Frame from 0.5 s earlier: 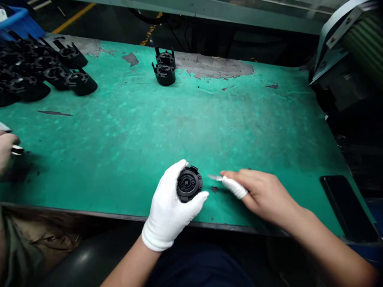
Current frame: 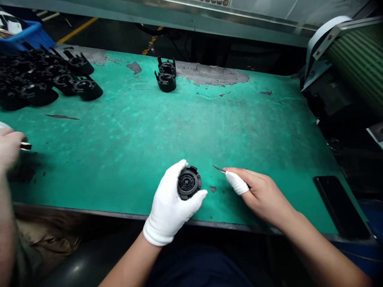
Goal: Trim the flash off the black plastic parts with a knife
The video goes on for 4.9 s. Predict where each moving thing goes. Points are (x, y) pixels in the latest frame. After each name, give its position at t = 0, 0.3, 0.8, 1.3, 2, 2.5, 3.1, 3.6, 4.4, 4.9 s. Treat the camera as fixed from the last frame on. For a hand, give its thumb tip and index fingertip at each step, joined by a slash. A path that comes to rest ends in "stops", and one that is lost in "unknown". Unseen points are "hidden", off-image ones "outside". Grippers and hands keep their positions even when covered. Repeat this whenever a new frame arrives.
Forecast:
black round plastic part: (189, 183) (191, 186) (196, 200) (193, 201) (202, 242) (200, 231) (199, 237) (199, 233) (204, 260) (193, 234)
small metal trimming knife: (224, 171) (234, 188) (237, 201) (237, 200) (231, 247) (214, 237) (211, 229) (212, 225) (220, 237) (209, 234)
left hand: (202, 190)/(185, 163) (201, 198)/(192, 163) (201, 215)/(200, 173) (193, 222)/(191, 176) (206, 261)/(192, 206) (200, 237)/(198, 219) (204, 249)/(195, 224) (199, 240)/(197, 222) (214, 286)/(199, 227) (200, 236)/(202, 225)
right hand: (235, 180)/(224, 172) (240, 200)/(229, 190) (246, 216)/(234, 203) (244, 214)/(233, 202) (210, 257)/(206, 221) (227, 247)/(218, 263) (219, 234)/(210, 246) (221, 233)/(213, 248) (208, 252)/(199, 243) (215, 242)/(201, 249)

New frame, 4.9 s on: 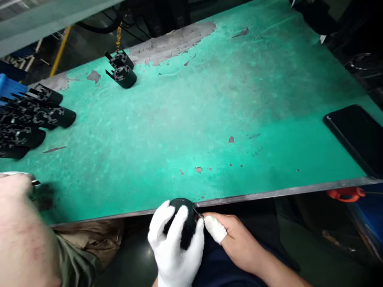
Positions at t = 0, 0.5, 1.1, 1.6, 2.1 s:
left hand: (193, 220)/(186, 211) (193, 218)/(187, 216) (192, 216)/(186, 216) (194, 217)/(187, 217) (195, 218)/(192, 222)
right hand: (205, 222)/(196, 231) (204, 214)/(199, 227) (208, 215)/(203, 233) (207, 214)/(202, 227) (203, 213)/(204, 230)

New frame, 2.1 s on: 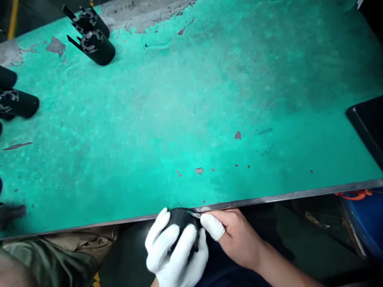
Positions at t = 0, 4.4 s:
black round plastic part: (181, 229) (87, 5)
left hand: (195, 224)/(193, 232) (84, 146)/(58, 131)

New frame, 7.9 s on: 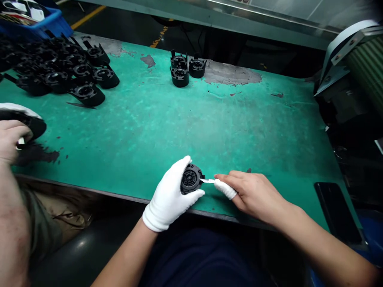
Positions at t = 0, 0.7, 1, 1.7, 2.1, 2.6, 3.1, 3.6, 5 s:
black round plastic part: (191, 179) (202, 183) (205, 183) (206, 181) (206, 181) (206, 183) (208, 180) stops
small metal trimming knife: (211, 181) (223, 184) (217, 185) (215, 184) (216, 183) (217, 186) (213, 183) (215, 183) (220, 183)
left hand: (202, 191)/(190, 159) (212, 204)/(204, 160) (222, 198)/(208, 162) (222, 199)/(209, 162) (222, 199)/(208, 163) (214, 212)/(211, 153) (224, 195)/(207, 159) (224, 195)/(208, 160) (225, 198)/(209, 161)
right hand: (227, 188)/(213, 179) (235, 192)/(223, 179) (233, 192)/(221, 181) (237, 195)/(222, 181) (235, 200)/(224, 183) (232, 195)/(222, 187) (232, 190)/(219, 179) (233, 191)/(222, 183) (238, 194)/(232, 194)

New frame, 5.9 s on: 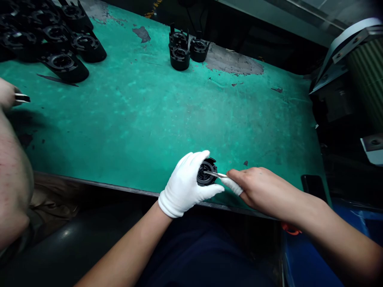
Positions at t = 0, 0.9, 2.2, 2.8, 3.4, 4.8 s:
small metal trimming knife: (218, 175) (218, 167) (217, 150) (220, 181) (216, 178) (215, 179)
left hand: (223, 189)/(210, 154) (223, 189)/(211, 154) (213, 214)/(192, 179) (220, 189)/(205, 155) (219, 188)/(203, 160) (215, 188)/(198, 155)
right hand: (242, 185)/(237, 188) (236, 172)/(224, 167) (228, 169)/(216, 156) (236, 192)/(221, 182) (233, 198)/(217, 188) (227, 195)/(213, 181)

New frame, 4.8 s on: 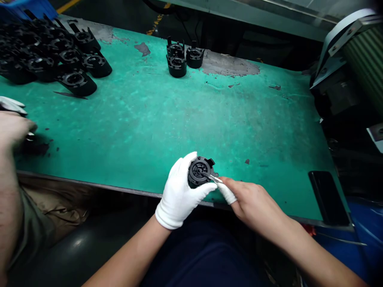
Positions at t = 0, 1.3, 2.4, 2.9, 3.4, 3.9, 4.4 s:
small metal trimming knife: (215, 179) (217, 174) (221, 176) (225, 177) (219, 174) (218, 171) (228, 177)
left hand: (214, 186)/(196, 155) (218, 184)/(199, 161) (219, 182)/(200, 161) (212, 189)/(208, 155) (210, 187)/(212, 154) (211, 184)/(213, 156) (217, 191)/(206, 157)
right hand: (229, 194)/(214, 181) (231, 182)/(220, 173) (233, 189)/(225, 178) (237, 183)/(226, 177) (241, 179)/(225, 170) (240, 178)/(225, 169) (241, 189)/(228, 180)

